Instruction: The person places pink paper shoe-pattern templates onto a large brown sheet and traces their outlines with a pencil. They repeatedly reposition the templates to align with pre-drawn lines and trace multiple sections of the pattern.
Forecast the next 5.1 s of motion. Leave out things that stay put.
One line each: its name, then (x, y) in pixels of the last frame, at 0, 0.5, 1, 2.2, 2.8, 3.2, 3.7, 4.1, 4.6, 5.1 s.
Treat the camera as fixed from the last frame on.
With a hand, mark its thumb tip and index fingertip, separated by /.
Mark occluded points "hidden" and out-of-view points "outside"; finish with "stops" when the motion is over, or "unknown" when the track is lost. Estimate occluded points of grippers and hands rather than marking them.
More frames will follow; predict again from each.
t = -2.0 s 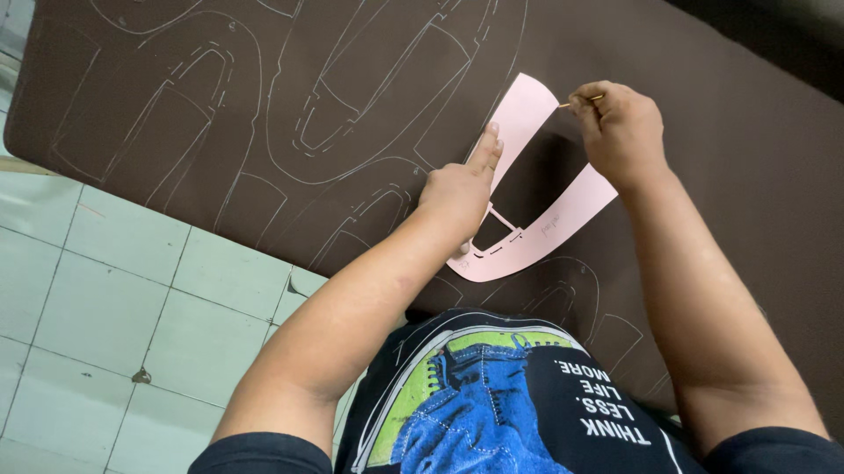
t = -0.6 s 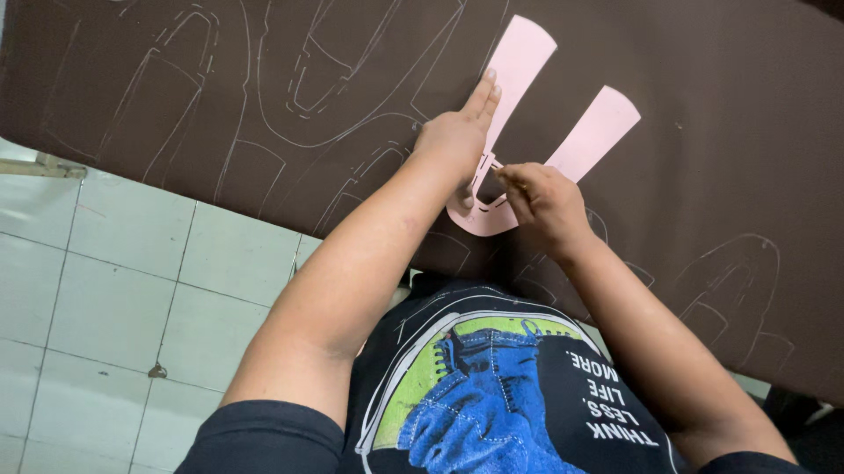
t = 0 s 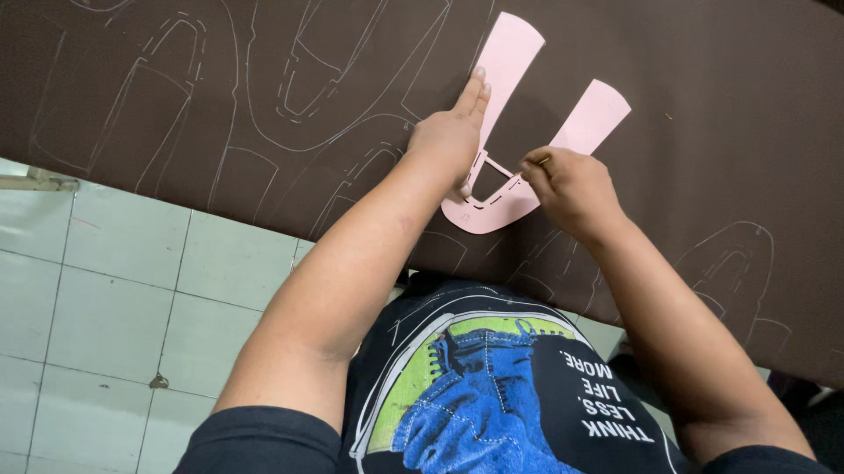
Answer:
pink U-shaped paper shoe template: (505, 170) (506, 170) (510, 173) (542, 172) (513, 174) (506, 170) (499, 163) (494, 161) (502, 168) (504, 170)
thin gold pencil: (530, 166) (539, 167) (548, 160) (653, 109) (515, 226) (508, 196) (498, 158) (499, 162) (515, 170) (531, 179)
left hand: (445, 200)/(482, 81) (446, 194)/(482, 84) (472, 149)/(475, 104) (486, 159)/(553, 141) (476, 155)/(532, 117) (464, 151)/(497, 111) (470, 141)/(489, 109) (456, 179)/(492, 106) stops
right hand: (526, 167)/(528, 163) (532, 169)/(535, 167) (543, 161)/(548, 158) (649, 102)/(650, 104) (519, 242)/(514, 229) (460, 218)/(457, 209) (505, 158)/(503, 152) (505, 169)/(502, 161) (512, 186)/(514, 182) (533, 183)/(536, 178)

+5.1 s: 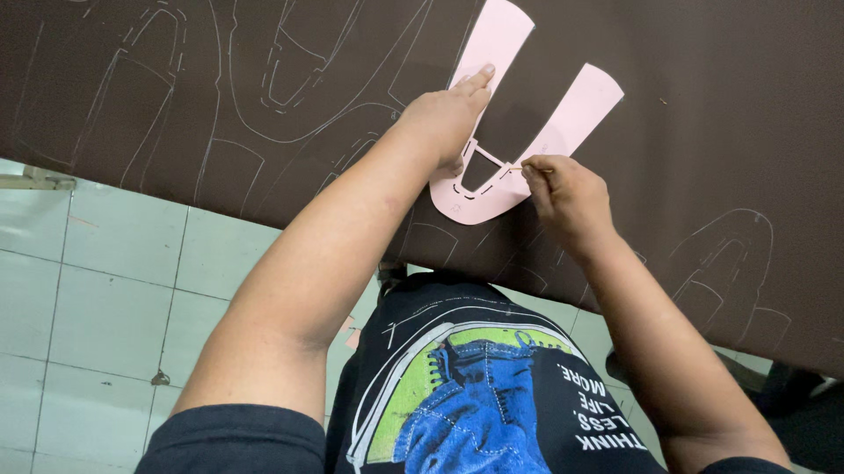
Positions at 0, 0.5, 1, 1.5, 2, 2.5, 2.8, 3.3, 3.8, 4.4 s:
pink U-shaped paper shoe template: (494, 159) (495, 159) (494, 159) (494, 159) (486, 152) (475, 143) (479, 149) (475, 145) (493, 158) (498, 159)
thin gold pencil: (521, 167) (513, 181) (485, 195) (472, 190) (471, 172) (478, 153) (482, 141) (480, 139) (501, 143) (519, 174)
left hand: (447, 168)/(481, 95) (447, 169)/(482, 94) (445, 166)/(483, 96) (441, 157)/(484, 91) (448, 121)/(484, 90) (447, 127)/(483, 90) (445, 130)/(483, 90) (445, 135)/(484, 89) (450, 121)/(484, 87) (468, 189)/(487, 91)
right hand: (523, 172)/(526, 166) (507, 188)/(510, 182) (486, 200)/(489, 193) (476, 197)/(476, 189) (472, 179)/(470, 171) (469, 170)/(469, 160) (487, 143)/(488, 137) (484, 142)/(482, 138) (513, 145)/(508, 141) (527, 179)/(528, 173)

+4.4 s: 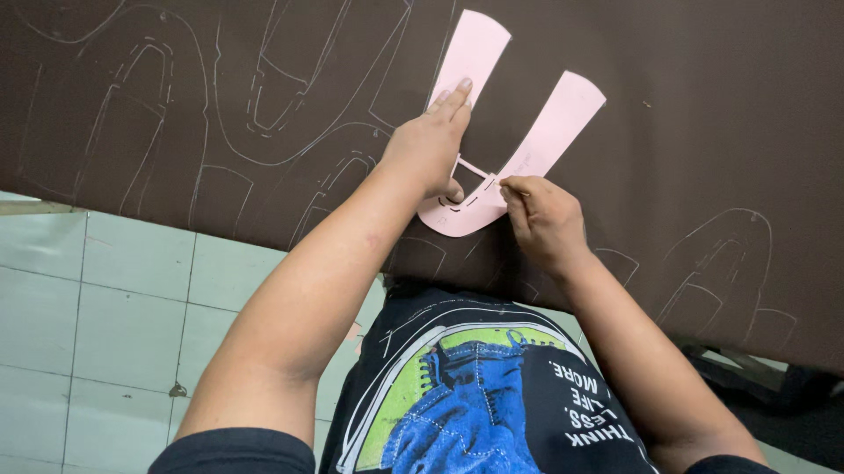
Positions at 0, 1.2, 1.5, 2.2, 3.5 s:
pink U-shaped paper shoe template: (481, 171) (612, 62) (603, 69) (605, 57) (605, 57)
thin gold pencil: (501, 186) (666, 183) (637, 190) (640, 178) (634, 170)
left hand: (453, 202)/(467, 105) (451, 158)/(444, 110) (476, 150)/(478, 109) (463, 136)/(478, 114) (473, 138)/(477, 115)
right hand: (510, 191)/(511, 184) (633, 177)/(655, 162) (608, 184)/(613, 184) (611, 173)/(618, 170) (608, 174)/(623, 170)

